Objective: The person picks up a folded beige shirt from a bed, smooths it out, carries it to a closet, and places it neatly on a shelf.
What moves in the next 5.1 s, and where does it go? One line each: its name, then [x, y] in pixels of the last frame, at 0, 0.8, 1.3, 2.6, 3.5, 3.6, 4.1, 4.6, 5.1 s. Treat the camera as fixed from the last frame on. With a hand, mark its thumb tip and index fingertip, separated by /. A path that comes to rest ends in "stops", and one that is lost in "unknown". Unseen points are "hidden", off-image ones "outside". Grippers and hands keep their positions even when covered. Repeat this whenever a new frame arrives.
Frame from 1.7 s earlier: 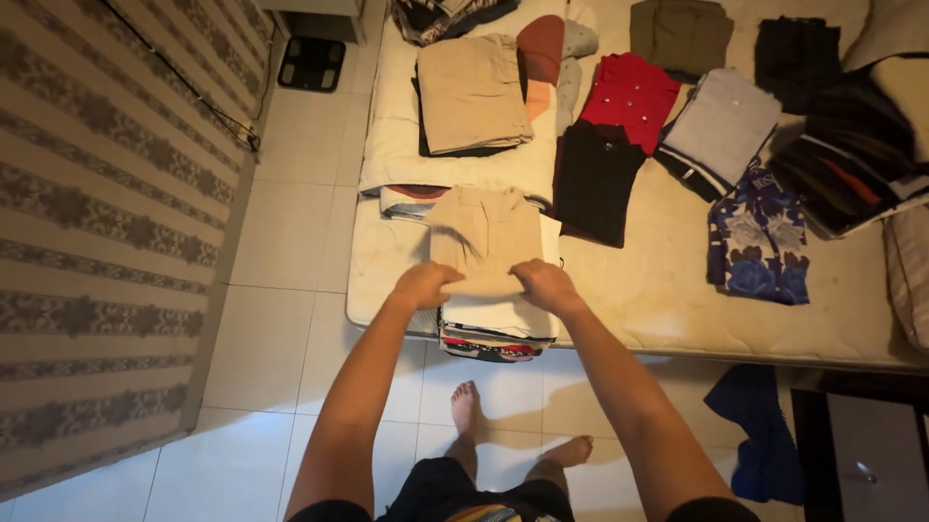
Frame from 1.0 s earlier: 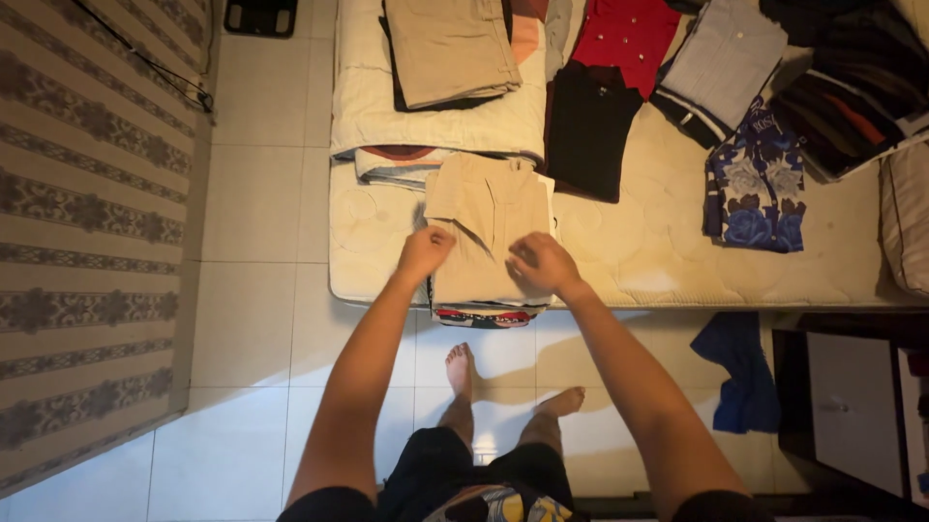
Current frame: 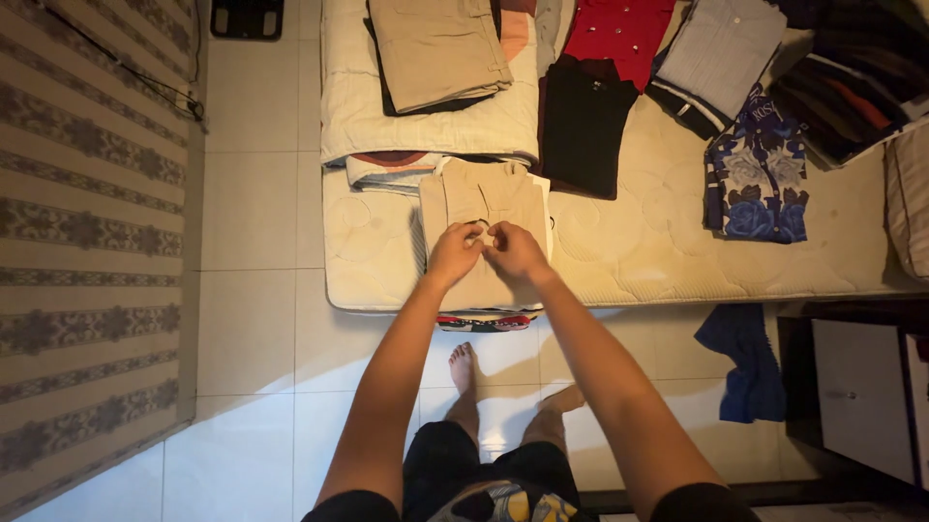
left hand: [479, 244]/[481, 231] [787, 313]/[800, 312] outside outside outside outside outside outside outside
right hand: [483, 250]/[489, 235] [828, 348]/[831, 334] outside outside outside outside outside outside outside

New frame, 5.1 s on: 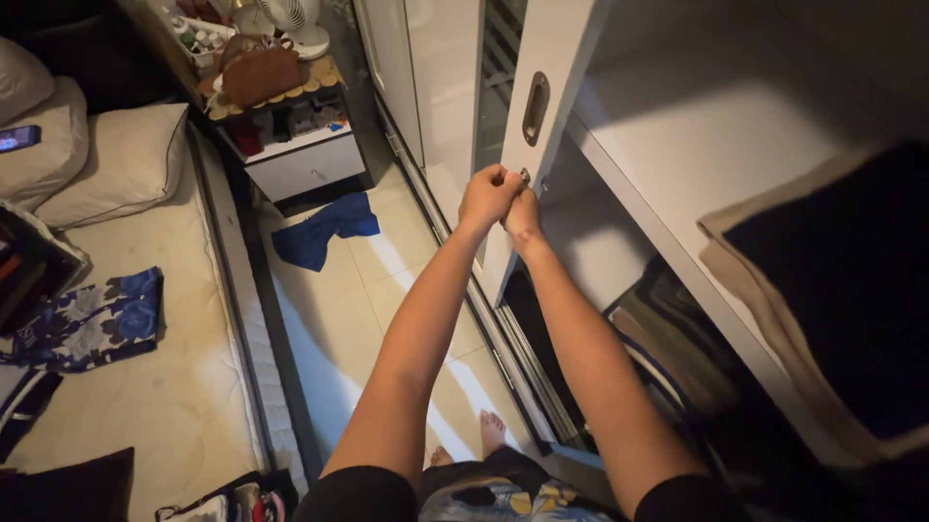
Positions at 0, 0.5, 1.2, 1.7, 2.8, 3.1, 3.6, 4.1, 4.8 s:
white sliding closet door with glass strip: [491, 109] [474, 86] [446, 235] stops
left hand: [518, 179]/[516, 187] [497, 146]/[500, 144] [484, 170]/[489, 170] [272, 373]/[277, 362] outside outside outside outside outside
right hand: [493, 183]/[488, 190] [488, 169]/[487, 170] [489, 200]/[489, 195] [290, 348]/[288, 344] outside outside outside outside outside

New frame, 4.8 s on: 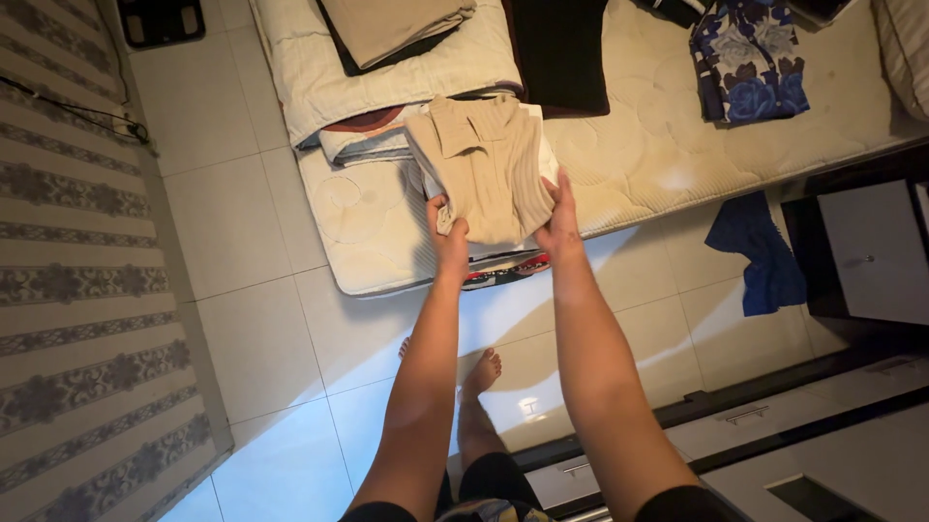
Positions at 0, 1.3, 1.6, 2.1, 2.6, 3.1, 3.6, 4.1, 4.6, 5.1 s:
beige collared shirt: [483, 170] [475, 180] [483, 178] [487, 160] [524, 168] [578, 248] [707, 271] [893, 289] outside outside
left hand: [461, 226]/[447, 200] [399, 184]/[435, 176] [458, 204]/[428, 171] [495, 243]/[473, 174] [525, 276]/[499, 177] [589, 317]/[569, 211] [716, 307]/[706, 251] [873, 335]/[900, 254] outside outside
right hand: [561, 167]/[535, 176] [506, 199]/[515, 191] [507, 196]/[530, 177] [494, 220]/[491, 165] [518, 257]/[550, 184] [654, 365]/[648, 276] [816, 414]/[744, 308] outside outside outside

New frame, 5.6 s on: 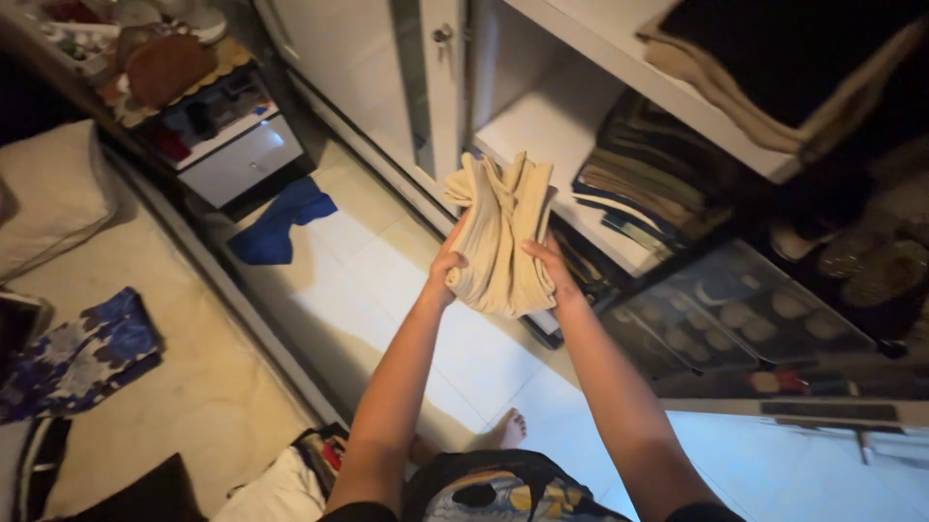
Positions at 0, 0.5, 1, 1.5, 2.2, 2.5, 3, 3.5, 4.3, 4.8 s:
beige collared shirt: [501, 235] [548, 220] [515, 179] [493, 102] outside outside outside outside outside outside
left hand: [464, 264]/[474, 205] [504, 222]/[520, 182] [493, 165]/[515, 129] [456, 78]/[481, 44] outside outside outside outside outside outside
right hand: [510, 243]/[525, 210] [574, 249]/[579, 200] [538, 211]/[555, 166] [504, 126]/[542, 92] [556, 23]/outside outside outside outside outside outside

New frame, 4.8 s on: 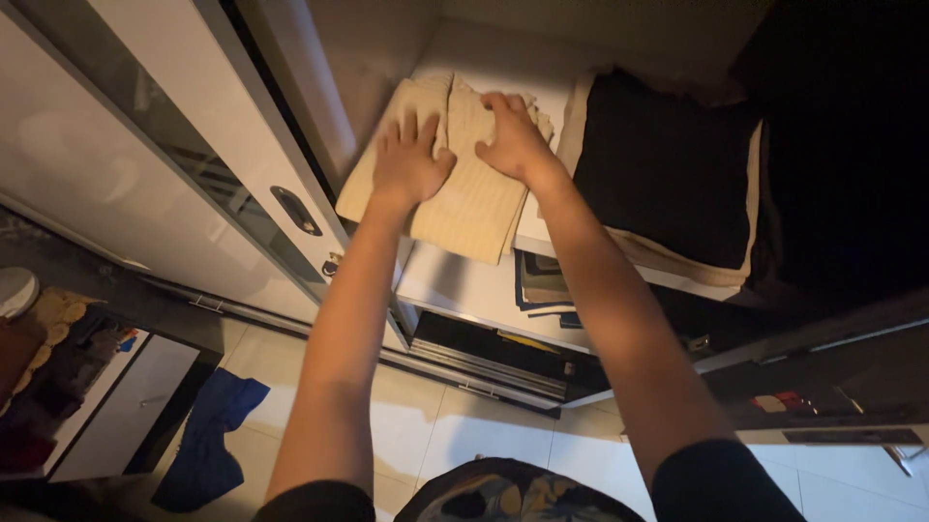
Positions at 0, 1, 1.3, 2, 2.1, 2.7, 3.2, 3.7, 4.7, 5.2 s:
beige collared shirt: [447, 167] [435, 187] stops
left hand: [449, 154]/[434, 120] [461, 153]/[474, 146] [464, 157]/[470, 165] [455, 147]/[473, 153] [444, 133]/[462, 134] [427, 88]/[424, 79] [405, 72]/[405, 97] [431, 115]/[441, 64] [416, 102]/[415, 94] [428, 100]/[416, 62]
right hand: [475, 148]/[482, 101] [494, 150]/[499, 143] [504, 139]/[502, 120] [486, 111]/[489, 100] [487, 94]/[485, 85] [506, 102]/[494, 101] [492, 98]/[489, 83] [469, 105]/[471, 108] [481, 110]/[484, 103] [490, 105]/[488, 97]

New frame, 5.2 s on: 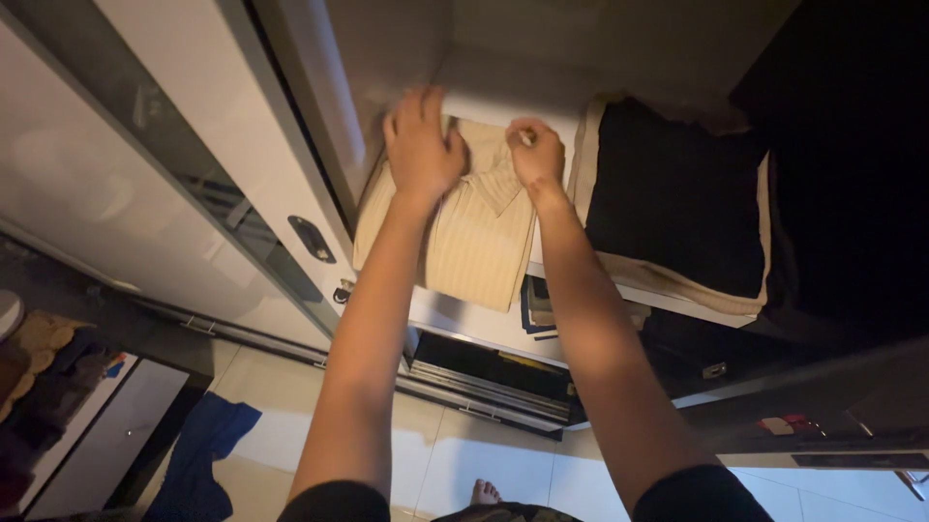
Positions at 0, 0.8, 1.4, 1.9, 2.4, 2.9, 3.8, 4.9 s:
beige collared shirt: [453, 210] [459, 206] [461, 192] [474, 183] [478, 168] [478, 165] stops
left hand: [453, 129]/[442, 92] [464, 221]/[452, 189] [461, 247]/[453, 201] [434, 241]/[465, 191] [450, 201]/[450, 168] [463, 206]/[449, 159] [439, 185]/[414, 163] [452, 236]/[435, 191]
right hand: [510, 132]/[507, 124] [466, 197]/[475, 164] [450, 279]/[464, 195] [463, 244]/[484, 180] [496, 228]/[486, 205] [505, 191]/[505, 175] [489, 195]/[497, 180] [498, 259]/[504, 230]

